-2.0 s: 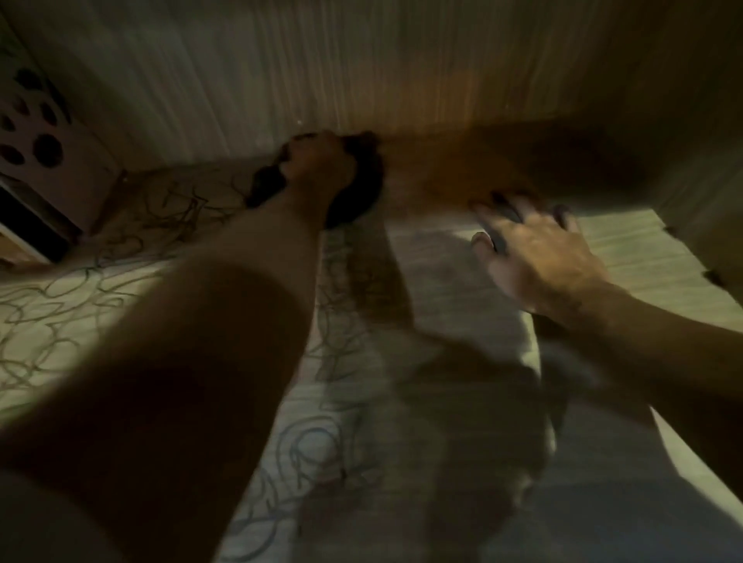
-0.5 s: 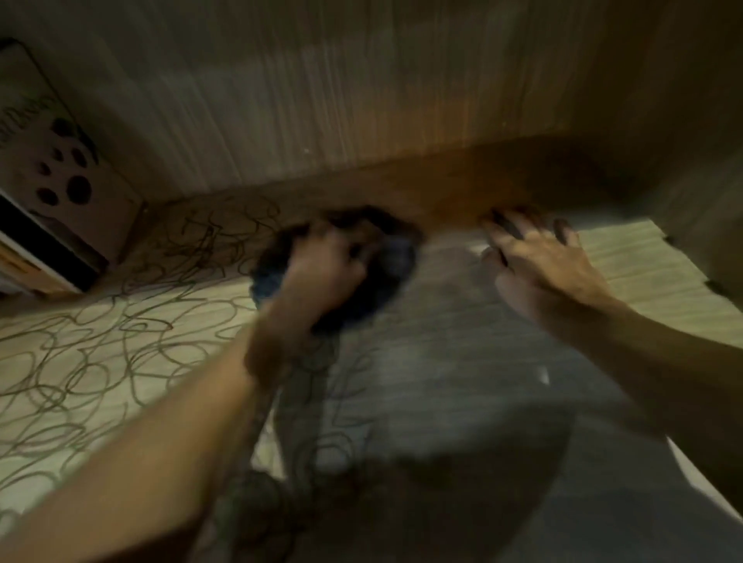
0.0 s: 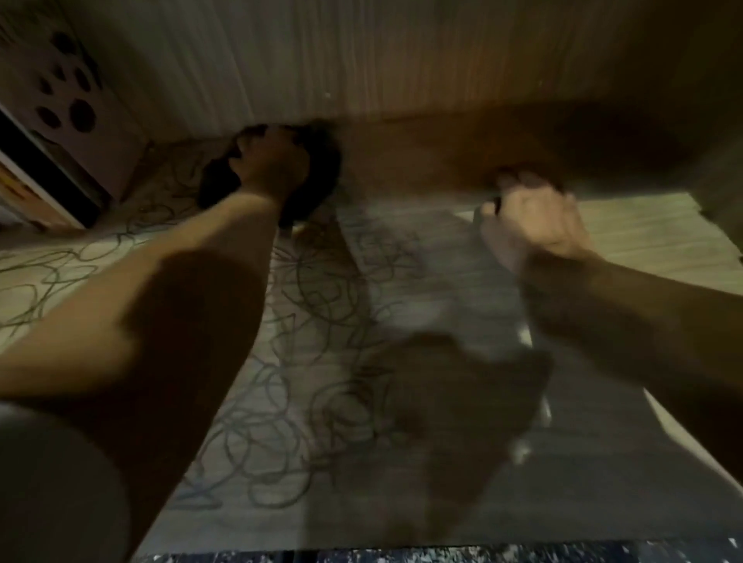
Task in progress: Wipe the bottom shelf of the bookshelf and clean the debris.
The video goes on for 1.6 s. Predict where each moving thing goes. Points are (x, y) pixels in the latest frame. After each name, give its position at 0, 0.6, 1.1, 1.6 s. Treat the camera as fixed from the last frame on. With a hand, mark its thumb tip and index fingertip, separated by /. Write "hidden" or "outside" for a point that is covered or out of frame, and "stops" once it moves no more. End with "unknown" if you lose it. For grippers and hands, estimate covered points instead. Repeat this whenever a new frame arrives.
dark round cleaning cloth: (342, 212) (324, 203) (284, 167) (318, 237)
right hand: (484, 201)/(489, 183) (476, 201)/(473, 186) (461, 205)/(459, 191) (459, 201)/(454, 183)

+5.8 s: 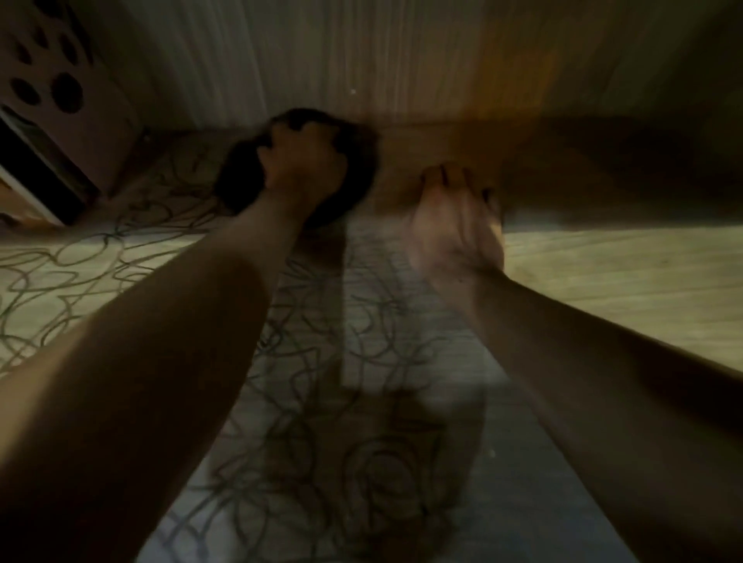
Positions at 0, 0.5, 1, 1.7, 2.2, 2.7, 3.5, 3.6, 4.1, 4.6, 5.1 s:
dark round cleaning cloth: hidden hidden (293, 222) (279, 304) (313, 250) (354, 279) (407, 345) (363, 247) (404, 315) (414, 315) (493, 216)
right hand: (425, 203)/(429, 179) (417, 207)/(429, 184) (418, 199)/(430, 186) (400, 214)/(404, 214) (490, 267)/(470, 243) (506, 288)/(486, 257) (531, 285)/(518, 247) (534, 283)/(516, 237) (524, 279)/(518, 229) (521, 257)/(515, 221) (489, 204)/(523, 142)

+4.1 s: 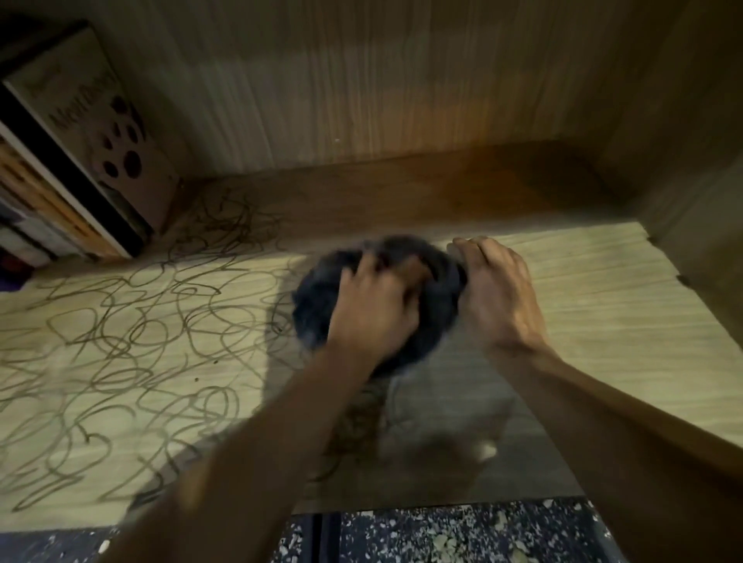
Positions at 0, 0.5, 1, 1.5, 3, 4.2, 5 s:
dark round cleaning cloth: (378, 304) (386, 304) (430, 231) (425, 260) (409, 324) (327, 215) (259, 219)
left hand: (413, 283)/(424, 263) (427, 273)/(436, 260) (312, 261)/(322, 247) (263, 301)/(270, 274) (298, 290)/(286, 264) (232, 247)/(234, 219) (178, 259)/(184, 254)
right hand: (462, 273)/(457, 237) (456, 257)/(453, 232) (424, 223)/(447, 180) (393, 283)/(392, 244) (371, 346)/(360, 289) (290, 227)/(287, 200) (226, 228)/(222, 207)

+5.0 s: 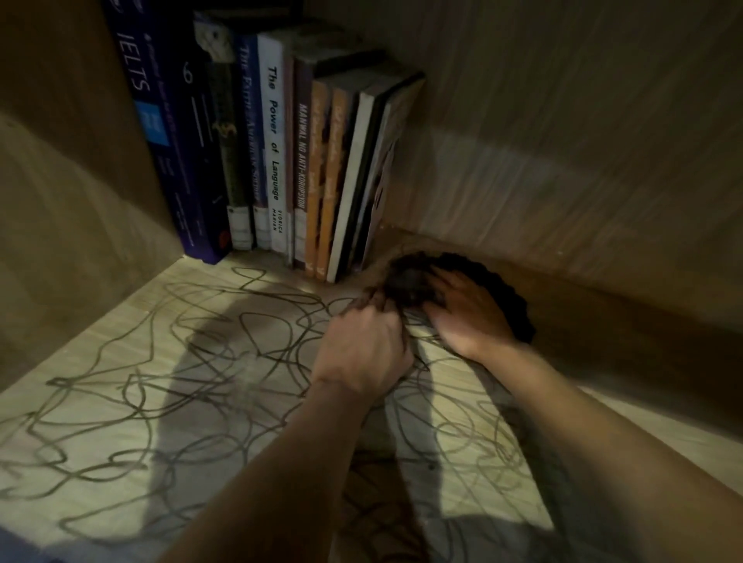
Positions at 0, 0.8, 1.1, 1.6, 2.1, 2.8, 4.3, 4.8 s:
dark round cleaning cloth: (459, 296) (449, 263) (440, 270) (437, 270) (449, 295) (441, 273) (453, 339) (502, 294)
left hand: (405, 316)/(399, 307) (407, 315)/(393, 322) (394, 321)/(387, 312) (377, 331)/(376, 313) (376, 330)/(374, 314) (370, 319)/(368, 298) (367, 343)/(357, 302) (375, 335)/(363, 310)
right hand: (425, 291)/(420, 265) (416, 254)/(411, 237) (408, 265)/(404, 249) (397, 265)/(394, 251) (412, 284)/(410, 261) (405, 263)/(405, 244) (405, 335)/(396, 301) (463, 273)/(465, 253)

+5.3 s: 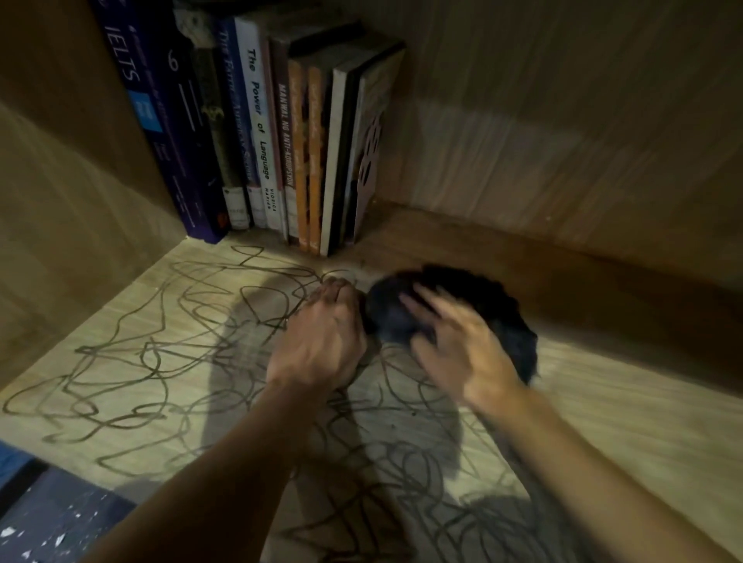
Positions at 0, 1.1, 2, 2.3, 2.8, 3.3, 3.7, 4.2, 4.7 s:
dark round cleaning cloth: (453, 320) (488, 307) (507, 361) (475, 373) (488, 391) (463, 368) (462, 366) (507, 329) (485, 368)
left hand: (371, 307)/(362, 301) (373, 298)/(365, 277) (370, 301)/(361, 276) (371, 301)/(363, 286) (574, 455)/(584, 398) (527, 415)/(526, 387) (523, 401)/(517, 392) (552, 284)/(533, 299) (540, 343)/(531, 325)
right hand: (413, 319)/(406, 283) (446, 297)/(437, 276) (458, 365)/(444, 320) (418, 371)/(417, 323) (593, 391)/(592, 354) (609, 406)/(591, 364) (681, 451)/(646, 406) (678, 453)/(642, 407) (671, 452)/(645, 406)

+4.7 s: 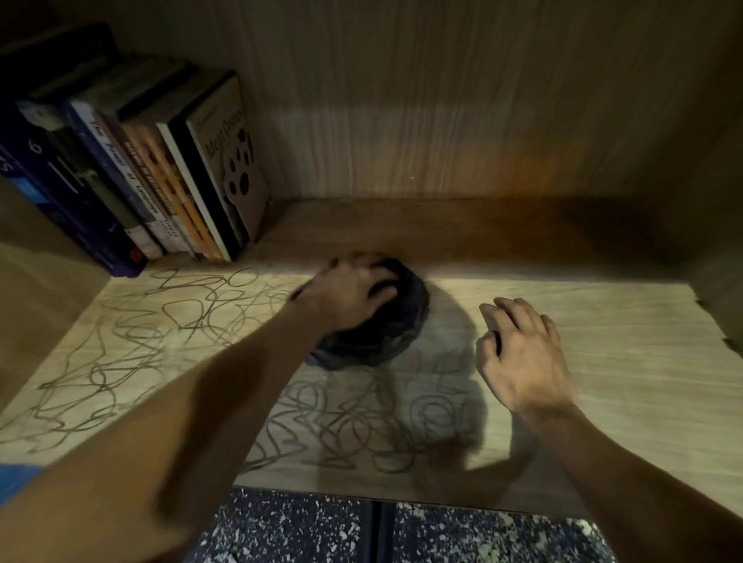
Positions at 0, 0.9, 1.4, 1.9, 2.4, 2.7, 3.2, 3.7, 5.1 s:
dark round cleaning cloth: (362, 313) (398, 330) (337, 264) (402, 356) (393, 299) (400, 318) (446, 361) (388, 339) (420, 444)
left hand: (393, 283)/(395, 271) (426, 350)/(432, 341) (381, 244)/(381, 238) (434, 377)/(439, 372) (431, 297)/(433, 292) (434, 326)/(442, 321) (497, 388)/(499, 376) (424, 345)/(427, 338) (469, 490)/(482, 470)
right hand: (489, 334)/(485, 307) (486, 332)/(488, 300) (486, 331)/(487, 298) (493, 336)/(485, 297) (517, 370)/(503, 323) (525, 363)/(511, 319) (520, 356)/(510, 310) (529, 350)/(519, 303) (530, 351)/(518, 311)

